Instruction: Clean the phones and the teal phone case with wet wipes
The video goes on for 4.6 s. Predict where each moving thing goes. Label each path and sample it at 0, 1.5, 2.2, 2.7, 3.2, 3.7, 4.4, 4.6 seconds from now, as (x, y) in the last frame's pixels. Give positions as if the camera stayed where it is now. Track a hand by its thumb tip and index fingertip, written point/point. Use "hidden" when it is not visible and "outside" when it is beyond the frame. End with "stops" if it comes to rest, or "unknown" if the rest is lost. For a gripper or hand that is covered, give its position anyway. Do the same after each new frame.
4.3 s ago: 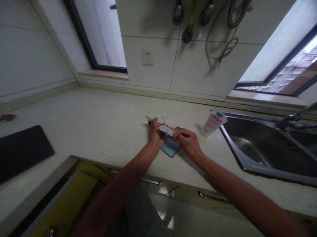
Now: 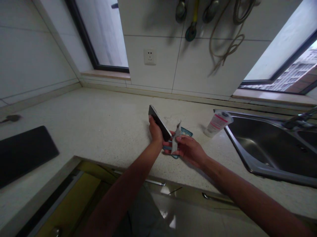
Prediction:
black smartphone: (160, 124) (161, 125) (163, 125) (165, 125) (179, 136) (179, 136) (174, 134) (174, 136)
white wet wipe: (176, 139) (178, 137) (180, 135) (194, 123) (196, 131) (195, 134) (200, 138) hidden
left hand: (149, 115)/(161, 121) (150, 113)/(160, 125) (153, 115)/(162, 125) (158, 112)/(164, 117) (175, 122)/(172, 129) (177, 124)/(173, 130) (176, 119)/(169, 129) (178, 122)/(170, 132)
right hand: (175, 139)/(171, 135) (178, 137)/(173, 137) (179, 133)/(175, 136) (195, 123)/(194, 122) (194, 128)/(193, 127) (192, 131)/(191, 133) (200, 134)/(198, 134) (193, 132)/(194, 133)

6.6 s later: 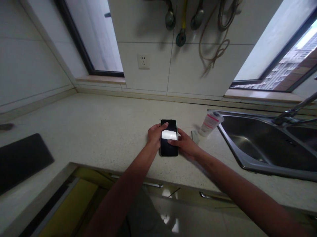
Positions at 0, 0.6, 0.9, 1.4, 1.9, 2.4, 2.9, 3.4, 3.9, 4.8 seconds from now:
black smartphone: (169, 138) (170, 136) (163, 132) (165, 130) (161, 127) (161, 130) (162, 134) (162, 138) stops
teal phone case: (169, 139) (169, 138) (162, 133) (164, 131) (160, 128) (161, 132) (162, 135) (162, 139) stops
left hand: (169, 123)/(165, 125) (165, 118)/(166, 123) (153, 117)/(153, 120) (159, 118)/(156, 119) (158, 120)/(152, 118) unknown
right hand: (168, 141)/(169, 129) (170, 139)/(169, 132) (168, 142)/(169, 136) (169, 139)/(169, 137) (170, 138)/(171, 137) (166, 143)/(172, 142) (169, 140)/(175, 149) (176, 132)/(176, 140) (182, 127)/(180, 134) (177, 130)/(177, 137)

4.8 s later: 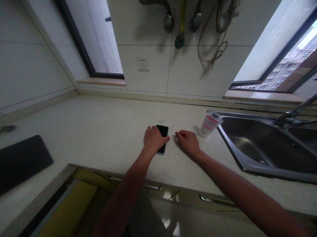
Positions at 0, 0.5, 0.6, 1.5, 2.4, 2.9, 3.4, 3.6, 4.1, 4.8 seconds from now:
black smartphone: (160, 139) (163, 136) (162, 135) (164, 132) (162, 131) (167, 123) (167, 125) (164, 125) (161, 128) (160, 123)
teal phone case: (160, 140) (162, 137) (162, 136) (164, 134) (163, 133) (170, 123) (171, 124) (168, 124) (164, 126) (179, 119)
left hand: (167, 137)/(156, 130) (169, 134)/(158, 126) (169, 133)/(157, 125) (163, 120)/(158, 121) (158, 116)/(158, 121) (179, 133)/(160, 117) (177, 137)/(163, 116) (174, 138)/(165, 119) (170, 139)/(169, 129) (165, 123)/(162, 119)
right hand: (176, 132)/(176, 138) (176, 133)/(177, 141) (176, 133)/(177, 141) (171, 148)/(169, 140) (171, 148)/(168, 141) (175, 138)/(174, 134) (173, 143)/(169, 136) (174, 143)/(169, 132) (173, 142)/(166, 129) (188, 122)/(185, 124)

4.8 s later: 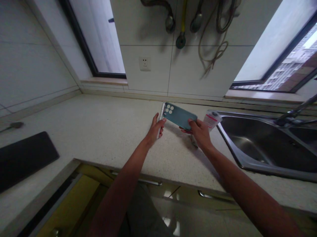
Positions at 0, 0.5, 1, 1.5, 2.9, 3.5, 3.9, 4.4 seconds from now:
black smartphone: (160, 120) (153, 123) (152, 128) (152, 129) stops
teal phone case: (179, 117) (183, 123) (179, 128) (175, 136) (174, 141) stops
white and pink tube: (211, 120) (211, 120) (211, 120) (211, 120) (188, 122) (181, 125) (180, 125) (194, 117)
left hand: (165, 121)/(162, 117) (160, 124)/(149, 119) (158, 130)/(149, 126) (157, 129)/(148, 127) (179, 128)/(173, 122) (168, 123)/(170, 125) (166, 123)/(168, 124) (166, 119)/(171, 122)
right hand: (188, 120)/(185, 122) (187, 125)/(193, 117) (184, 131)/(185, 127) (183, 141)/(185, 143) (196, 117)/(195, 117) (190, 121)/(187, 120) (189, 121)/(186, 120) (207, 114)/(205, 115)

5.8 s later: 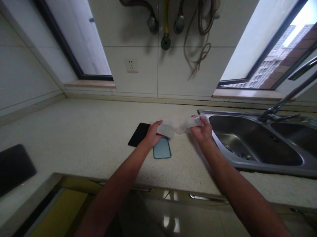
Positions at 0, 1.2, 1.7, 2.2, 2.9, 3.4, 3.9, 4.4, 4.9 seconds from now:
white wet wipe: (166, 130) (170, 133) (166, 131) (160, 134) (164, 137) (163, 136) (158, 131) (163, 131) (170, 134)
white and pink tube: (193, 122) (183, 123) (200, 116) (192, 123) (188, 122) (188, 121) (205, 120) (204, 124) (204, 124)
left hand: (162, 120)/(163, 123) (165, 126)/(169, 127) (161, 124)/(165, 125) (166, 128)/(164, 127) (170, 132)/(169, 129) (170, 129)/(169, 129) (166, 124)/(165, 125) (163, 125)/(167, 126) (163, 125)/(163, 125)
right hand: (200, 117)/(202, 116) (174, 128)/(180, 117) (195, 114)/(201, 110) (201, 116)/(200, 115) (181, 122)/(186, 118) (179, 121)/(184, 117) (197, 119)/(204, 117) (177, 128)/(180, 121) (172, 128)/(175, 133)

